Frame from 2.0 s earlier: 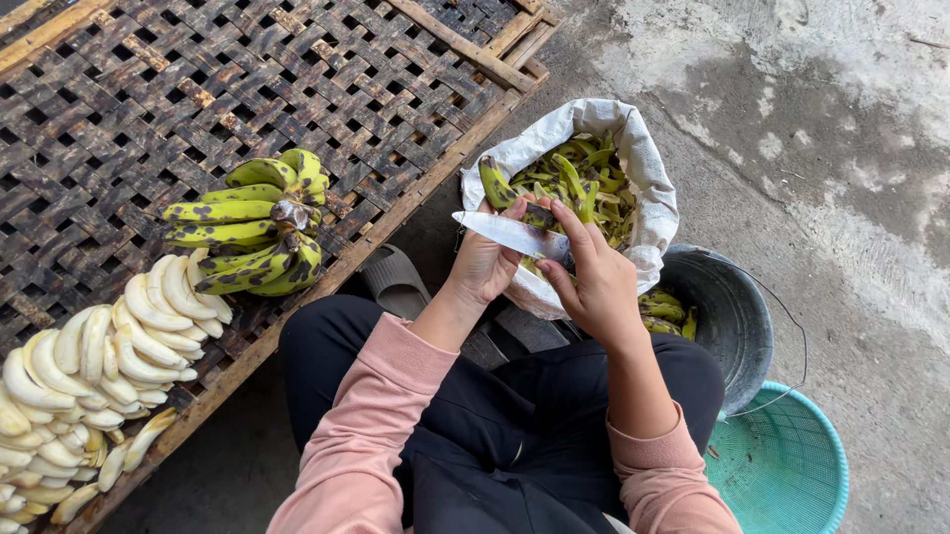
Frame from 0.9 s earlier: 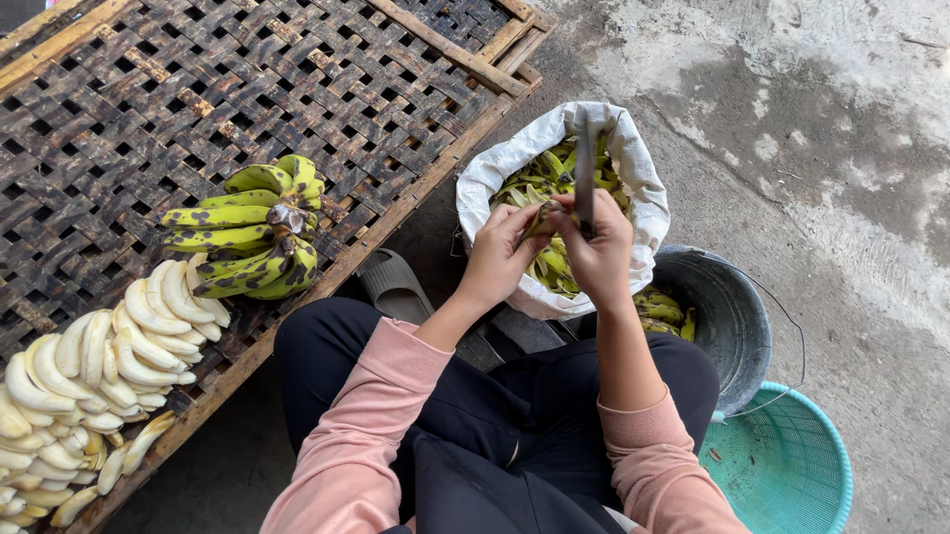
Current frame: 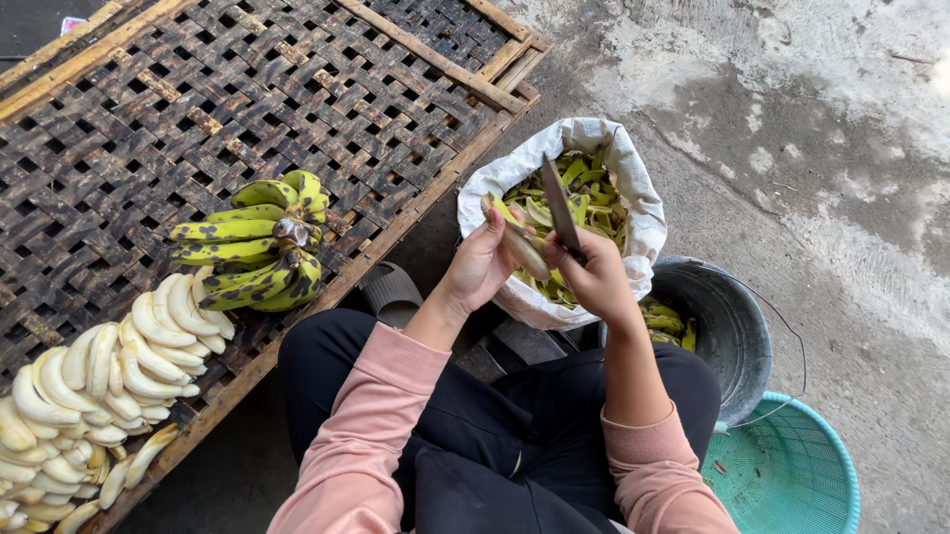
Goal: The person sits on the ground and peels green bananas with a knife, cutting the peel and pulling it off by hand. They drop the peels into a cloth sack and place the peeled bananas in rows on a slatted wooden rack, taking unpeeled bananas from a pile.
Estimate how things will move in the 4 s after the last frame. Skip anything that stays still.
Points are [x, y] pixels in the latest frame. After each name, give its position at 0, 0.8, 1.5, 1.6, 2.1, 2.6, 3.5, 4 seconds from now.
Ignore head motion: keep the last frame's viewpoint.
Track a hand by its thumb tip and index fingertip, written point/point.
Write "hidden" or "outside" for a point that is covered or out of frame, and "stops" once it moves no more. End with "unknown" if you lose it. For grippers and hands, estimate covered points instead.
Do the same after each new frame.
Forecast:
kitchen knife: [560, 211] [604, 196] [463, 281] [461, 280] [462, 272] [457, 230] [589, 174] [629, 167]
banana: [518, 242] [468, 220] [451, 220] [452, 222] [450, 229] [481, 254] [459, 148] [490, 111]
left hand: [493, 209]/[519, 214] [443, 186]/[476, 189] [415, 185]/[437, 166] [416, 184]/[440, 169] [408, 188]/[433, 179] [450, 205]/[467, 203] [469, 128]/[482, 130] [497, 121]/[484, 110]
right hand: [549, 247]/[549, 247] [602, 230]/[609, 201] [493, 301]/[479, 255] [491, 300]/[475, 258] [489, 293]/[474, 252] [492, 279]/[478, 230] [598, 212]/[624, 158] [633, 211]/[666, 166]

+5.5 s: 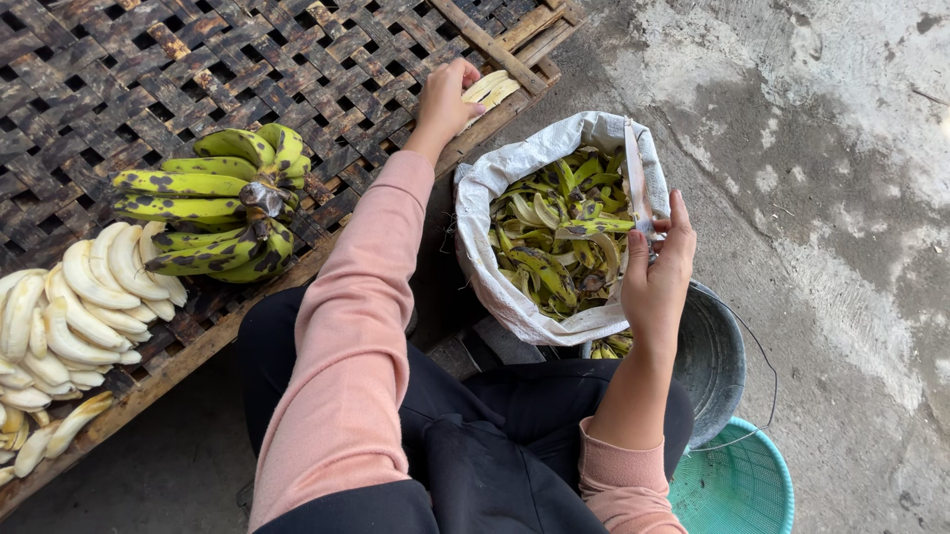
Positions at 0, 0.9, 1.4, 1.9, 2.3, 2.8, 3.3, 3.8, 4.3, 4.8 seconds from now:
kitchen knife: [638, 185] [631, 186] [631, 183] [629, 182] [625, 182] [621, 180] [646, 196] [638, 202] [639, 204] [652, 205]
banana: [283, 142] [283, 142] [283, 142] [283, 142] [283, 142] [283, 142] [283, 142] [266, 130] [186, 25] [539, 204]
left hand: [484, 107]/[477, 77] [466, 79]/[478, 74] [492, 70]/[478, 80] [468, 64]/[451, 49] [487, 59]/[473, 65] [466, 83]/[469, 86] [400, 95]/[384, 78] [276, 97]/[238, 67] [213, 64]/[210, 37] [554, 214]/[554, 191]
right hand: [637, 231]/[677, 193] [632, 231]/[668, 193] [635, 231]/[668, 193] [634, 230]/[665, 193] [630, 230]/[661, 191] [631, 230]/[657, 191] [627, 247]/[664, 194] [628, 262]/[659, 212] [610, 248]/[642, 203] [590, 246]/[622, 198]

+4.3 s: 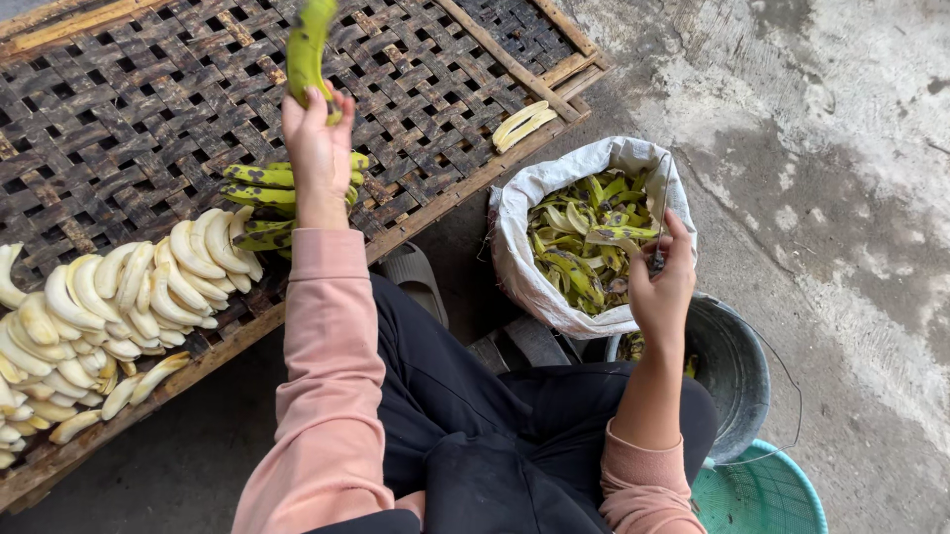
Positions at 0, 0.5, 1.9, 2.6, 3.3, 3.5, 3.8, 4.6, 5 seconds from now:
kitchen knife: [663, 212] [674, 210] [616, 200] [649, 231] [532, 233] [535, 227] [599, 221] [580, 230] [649, 215]
banana: [307, 53] [574, 207] [598, 221] [474, 130] [527, 203] [530, 201] [558, 206] [556, 223] [574, 234]
left hand: [317, 85]/[316, 66] [587, 218]/[587, 201] [573, 225]/[585, 200] [453, 135]/[459, 103] [533, 204]/[543, 199] [540, 204]/[551, 201] [558, 238]/[564, 202] [549, 214]/[569, 219] [545, 216]/[589, 217]
right hand: [636, 252]/[666, 211] [619, 245]/[648, 205] [618, 229]/[617, 226] [659, 240]/[626, 247] [548, 266]/[574, 213] [555, 266]/[570, 218] [610, 262]/[614, 223] [569, 254]/[574, 238] [614, 236]/[599, 244]

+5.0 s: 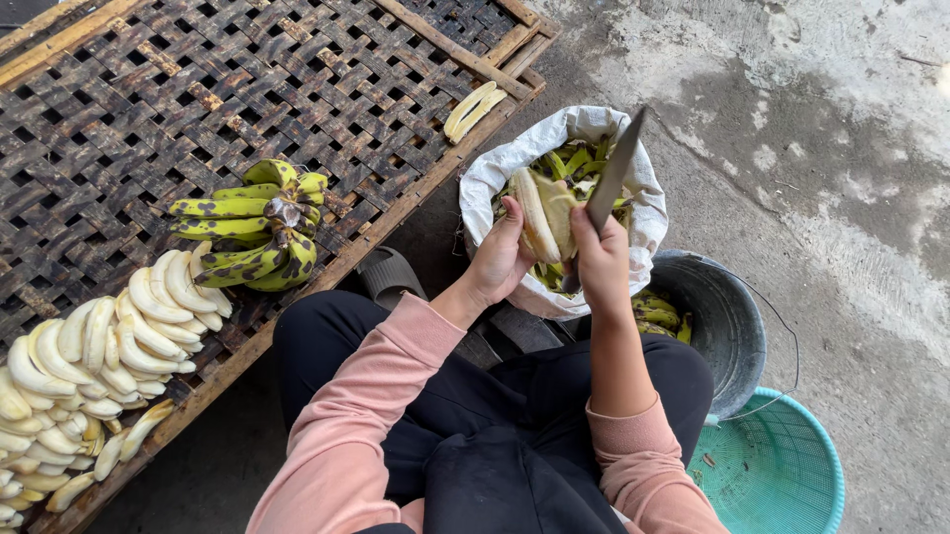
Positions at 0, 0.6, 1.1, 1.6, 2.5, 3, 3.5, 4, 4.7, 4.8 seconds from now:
kitchen knife: [610, 182] [618, 181] [622, 181] [645, 218] [469, 241] [477, 243] [479, 244] [475, 248] [488, 227] [488, 219]
banana: [536, 215] [534, 212] [552, 232] [586, 207] [440, 192] [434, 193] [424, 197] [472, 220] [505, 252] [505, 250]
left hand: [504, 201]/[552, 194] [522, 197]/[543, 204] [496, 187]/[505, 184] [538, 203]/[556, 206] [389, 160]/[416, 148] [380, 164]/[410, 151] [375, 181]/[402, 163] [424, 174]/[451, 169] [472, 198]/[497, 203] [482, 194]/[508, 195]
right hand: [578, 210]/[565, 220] [595, 209]/[616, 193] [579, 215]/[581, 211] [593, 220]/[609, 202] [498, 284]/[489, 237] [504, 283]/[491, 236] [502, 278]/[490, 235] [499, 274]/[492, 231] [515, 254]/[505, 206] [515, 249]/[505, 203]

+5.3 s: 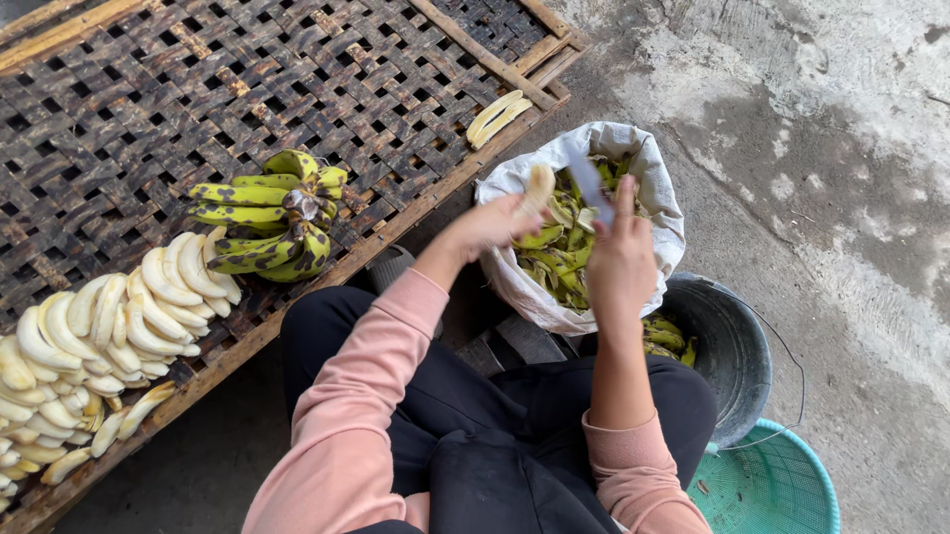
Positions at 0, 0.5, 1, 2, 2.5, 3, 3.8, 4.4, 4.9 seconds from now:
kitchen knife: [591, 187] [663, 190] [657, 193] [648, 188] [642, 187] [649, 188] [637, 188] [614, 191] [537, 243]
banana: [536, 193] [486, 91] [490, 87] [481, 98] stops
banana: [248, 245] [248, 245] [248, 245] [248, 245] [248, 245] [248, 245] [235, 246] [355, 149] [553, 220]
left hand: [546, 216]/[551, 215] [486, 98]/[471, 81] [486, 74]/[473, 68] [452, 64]/[462, 62] [470, 97]/[468, 75] [461, 97]/[455, 77] [297, 247]/[282, 223] [283, 112]/[337, 124] [536, 197]/[549, 196]
right hand: [597, 225]/[630, 180] [660, 222]/[705, 188] [651, 222]/[696, 188] [647, 223]/[689, 191] [643, 223]/[684, 193] [652, 224]/[688, 192] [643, 225]/[678, 191] [618, 228]/[649, 188] [549, 267]/[575, 216]

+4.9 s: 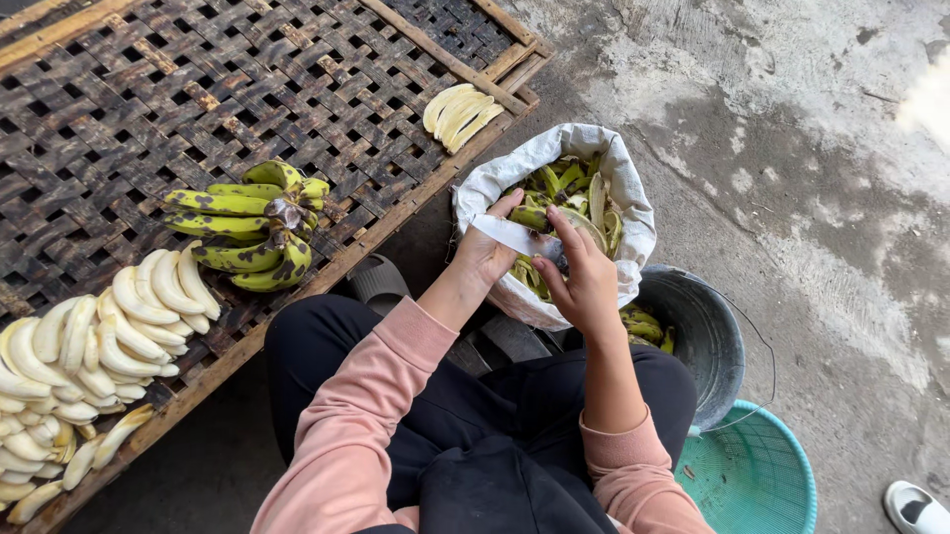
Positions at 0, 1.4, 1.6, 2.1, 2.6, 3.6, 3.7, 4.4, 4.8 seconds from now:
kitchen knife: [520, 239] [642, 183] [636, 187] [602, 191] [656, 199] [557, 229] [568, 209] [650, 203] [627, 216]
banana: [531, 218] [523, 268] [519, 233] [552, 220] [500, 193] [518, 221] [520, 237] [505, 217] [494, 209]
left hand: [514, 197]/[527, 195] [540, 256]/[562, 234] [527, 220]/[542, 188] [553, 233]/[548, 208] [489, 189]/[496, 172] [508, 200]/[521, 184] [511, 204]/[529, 192] [506, 203]/[519, 199] [497, 188]/[481, 156]
right hand: [532, 262]/[554, 211] [645, 206]/[621, 208] [644, 204]/[622, 210] [559, 223]/[568, 206] [599, 214]/[630, 194] [552, 237]/[553, 228] [567, 230]/[567, 224] [634, 218]/[634, 214] [607, 218]/[629, 191]

